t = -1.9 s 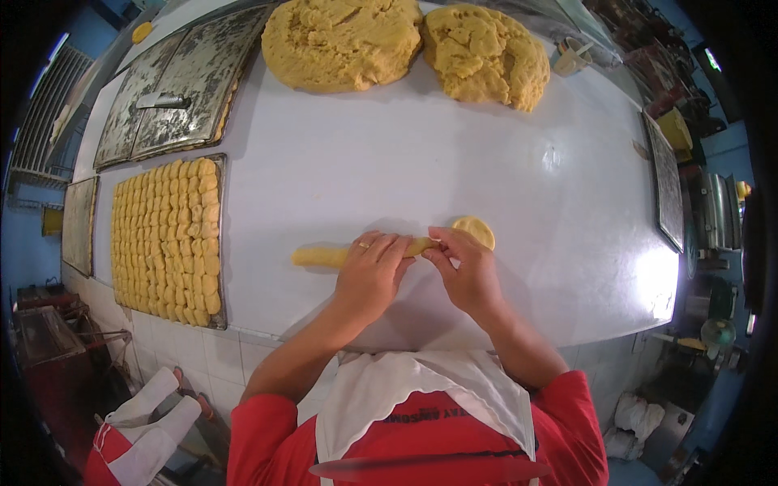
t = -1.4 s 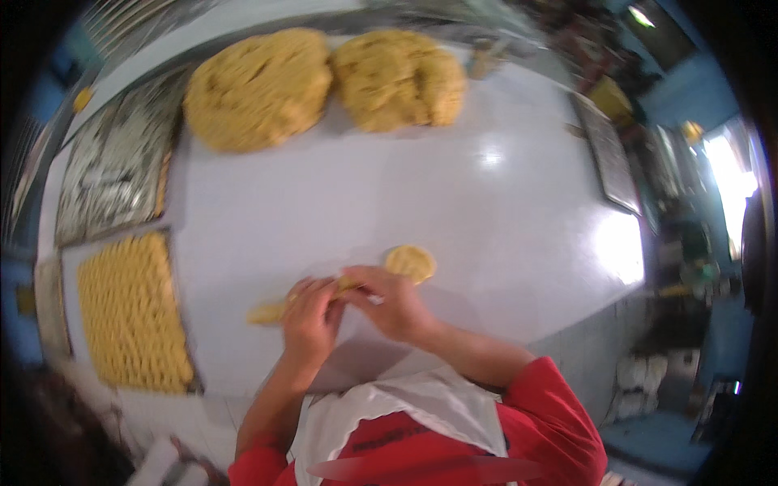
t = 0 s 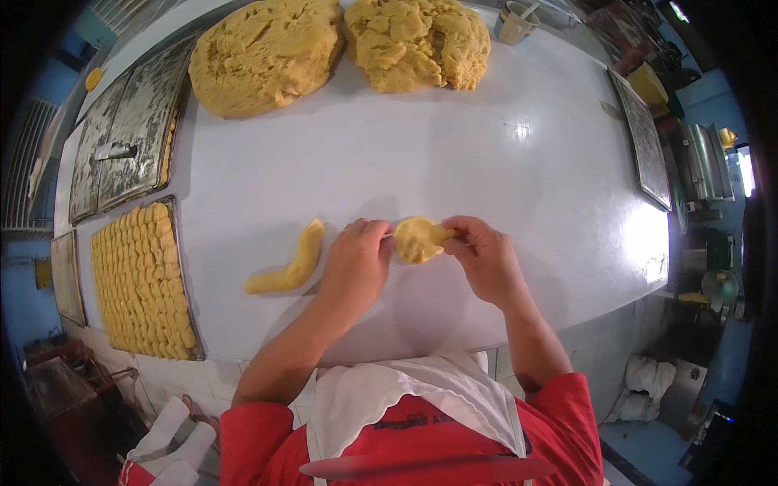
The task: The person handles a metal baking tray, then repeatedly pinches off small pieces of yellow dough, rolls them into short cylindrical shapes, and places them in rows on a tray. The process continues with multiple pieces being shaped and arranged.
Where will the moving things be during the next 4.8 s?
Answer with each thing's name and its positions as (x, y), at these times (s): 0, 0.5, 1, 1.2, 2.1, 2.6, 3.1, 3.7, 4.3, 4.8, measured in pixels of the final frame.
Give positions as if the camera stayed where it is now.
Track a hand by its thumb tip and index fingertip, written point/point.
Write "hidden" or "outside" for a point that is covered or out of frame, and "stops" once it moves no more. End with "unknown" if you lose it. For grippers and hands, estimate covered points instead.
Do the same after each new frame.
small yellow dough piece: (417, 241) (416, 235) (419, 235) (419, 235) (418, 237) (395, 253) (398, 255) (391, 244) (400, 255) (389, 264)
left hand: (385, 243)/(381, 232) (321, 251)/(311, 232) (326, 261)/(319, 240) (324, 254)/(319, 238) (412, 250)/(405, 235) (392, 272)/(385, 255) (391, 263)/(390, 255) (384, 248)/(382, 233) (390, 264)/(394, 256) (344, 255)/(349, 241)
right hand: (450, 241)/(445, 223) (432, 233)/(431, 218) (329, 249)/(325, 239) (343, 243)/(336, 238) (433, 233)/(433, 214) (408, 254)/(397, 237) (414, 260)/(411, 248) (407, 253)/(399, 236) (419, 266)/(416, 261) (391, 275)/(386, 256)

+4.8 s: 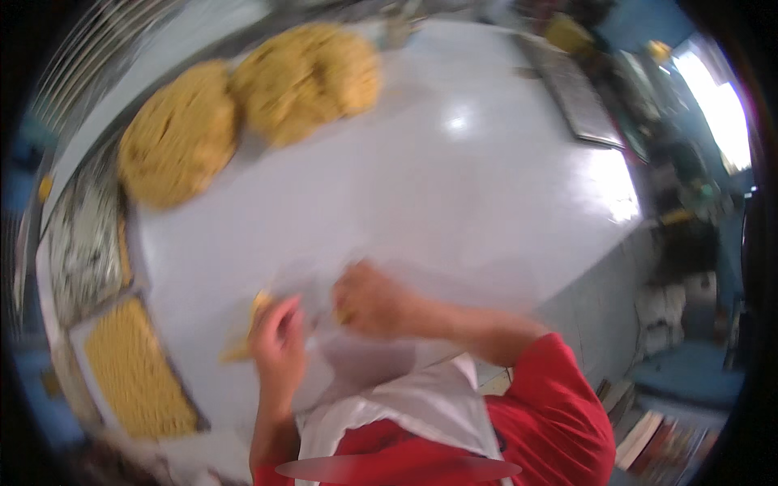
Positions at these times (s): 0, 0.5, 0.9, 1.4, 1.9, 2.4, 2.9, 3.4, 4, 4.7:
small yellow dough piece: (342, 310) (568, 89) (527, 121) (527, 108) (535, 104) (534, 103) (534, 103) (527, 94) (528, 108) (528, 108)
metal tray of dough pieces: (136, 371) (136, 371) (136, 371) (136, 371) (136, 371) (136, 371) (136, 371) (136, 371) (136, 371) (157, 389)
left hand: (294, 315)/(294, 302) (334, 332)/(329, 314) (330, 329)/(325, 311) (310, 334)/(305, 318) (291, 331)/(284, 318) (282, 329)/(277, 318) (283, 337)/(276, 328) (284, 344)/(274, 330) (251, 373)/(247, 369) (229, 404)/(215, 406)
right hand: (346, 320)/(336, 303) (555, 101)/(565, 83) (524, 123)/(530, 111) (527, 112)/(523, 95) (533, 101)/(541, 88) (569, 133)/(569, 131) (551, 118)/(551, 108) (519, 102)/(524, 88) (439, 233)/(433, 216) (375, 316)/(363, 305)

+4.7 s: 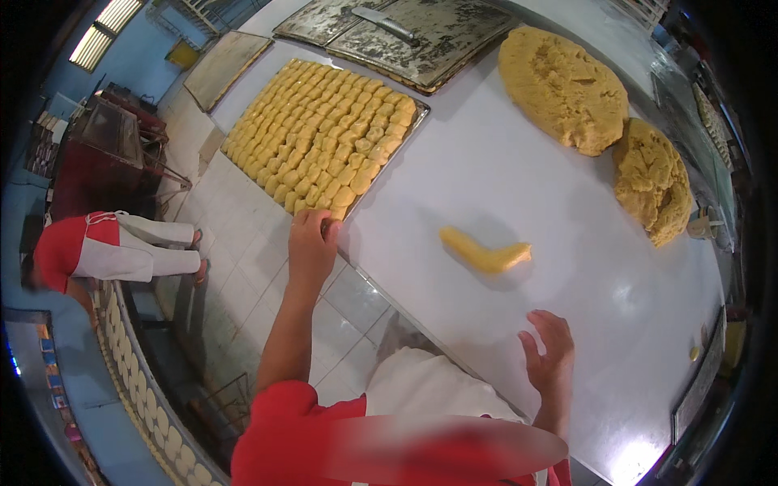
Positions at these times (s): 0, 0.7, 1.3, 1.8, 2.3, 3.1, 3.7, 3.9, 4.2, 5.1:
yellow dough log: (485, 256) (485, 256) (485, 256) (485, 256) (485, 256) (460, 225) (462, 234) stops
small yellow dough piece: hidden hidden hidden hidden hidden hidden hidden (344, 228) (455, 293) (525, 311)
left hand: (337, 227)/(327, 212) (283, 202)/(276, 192) (286, 213)/(274, 192) (328, 209)/(329, 196) (369, 216)/(365, 208) (490, 253)/(498, 228) (356, 230)/(353, 212) (334, 233)/(330, 225) (435, 291)/(446, 266) (488, 337)/(510, 315)
right hand: (523, 335)/(531, 319) (515, 319)/(523, 302) (506, 320)/(514, 300) (485, 297)/(489, 279) (518, 316)/(524, 303) (520, 297)/(525, 286) (506, 298)/(508, 287) (507, 303)/(511, 289) (474, 306)/(478, 285) (543, 289)/(556, 273)

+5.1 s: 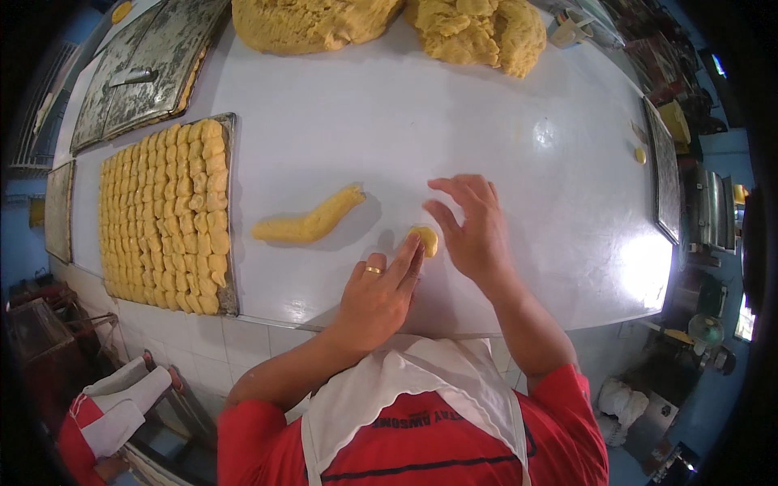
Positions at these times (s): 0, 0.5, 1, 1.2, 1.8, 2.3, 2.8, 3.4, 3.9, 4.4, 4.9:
small yellow dough piece: (423, 242) (420, 240) (437, 221) (437, 221) (428, 234) (425, 237) (417, 231) (422, 232) (430, 238) (413, 240) (416, 236)
left hand: (408, 285)/(413, 254) (417, 288)/(418, 246) (341, 229)/(329, 206) (340, 229)/(329, 216) (410, 232)/(403, 219) (411, 282)/(406, 243) (409, 252)/(409, 226) (410, 222)/(404, 220) (416, 245)/(413, 230) (405, 243)/(404, 231) (401, 236)/(400, 230)
right hand: (426, 211)/(430, 186) (395, 192)/(404, 157) (344, 223)/(343, 201) (337, 222)/(339, 207) (458, 236)/(453, 213) (473, 205)/(474, 183) (402, 189)/(396, 162) (427, 244)/(425, 221) (432, 241)/(428, 221) (427, 236)/(421, 228) (428, 235)/(421, 227)

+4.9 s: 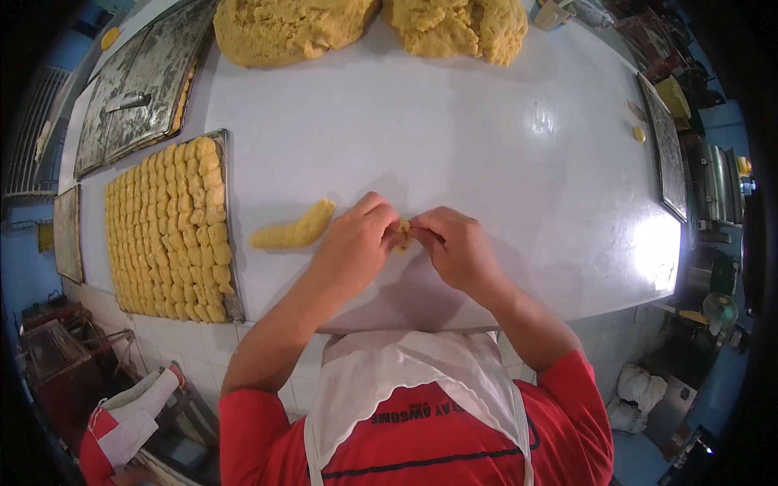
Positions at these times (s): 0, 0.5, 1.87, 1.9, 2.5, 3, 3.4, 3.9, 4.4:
small yellow dough piece: (404, 233) (409, 234) (656, 180) (667, 176) (633, 149) (642, 151) stops
small yellow dough piece: hidden hidden hidden hidden hidden (231, 286) (219, 268) (248, 287) (405, 243)
left hand: (396, 235)/(394, 228) (403, 246)/(404, 225) (381, 256)/(387, 241) (383, 256)/(389, 240) (390, 245)/(391, 229) (235, 291)/(230, 288) (221, 275)/(211, 256) (248, 298)/(237, 276) (402, 259)/(394, 236)
right hand: (423, 231)/(415, 224) (420, 242)/(415, 228) (642, 178)/(644, 172) (661, 178)/(664, 175) (625, 151)/(640, 151) (595, 186)/(600, 172) (448, 230)/(454, 200) (385, 274)/(379, 241) (413, 244)/(408, 228)

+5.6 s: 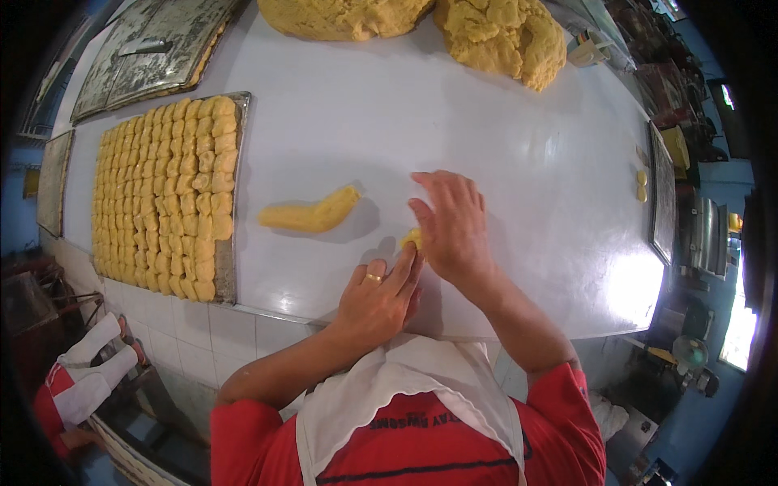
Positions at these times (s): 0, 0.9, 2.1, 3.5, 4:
small yellow dough piece: (413, 241) (421, 231) (422, 219) (439, 217) (428, 222)
left hand: (409, 291)/(413, 258) (423, 287)/(424, 242) (439, 297)/(430, 240) (342, 222)/(333, 208) (404, 223)/(396, 207)
right hand: (414, 206)/(418, 182) (429, 206)/(436, 169) (414, 173)/(417, 139) (344, 217)/(344, 203) (450, 224)/(448, 204)

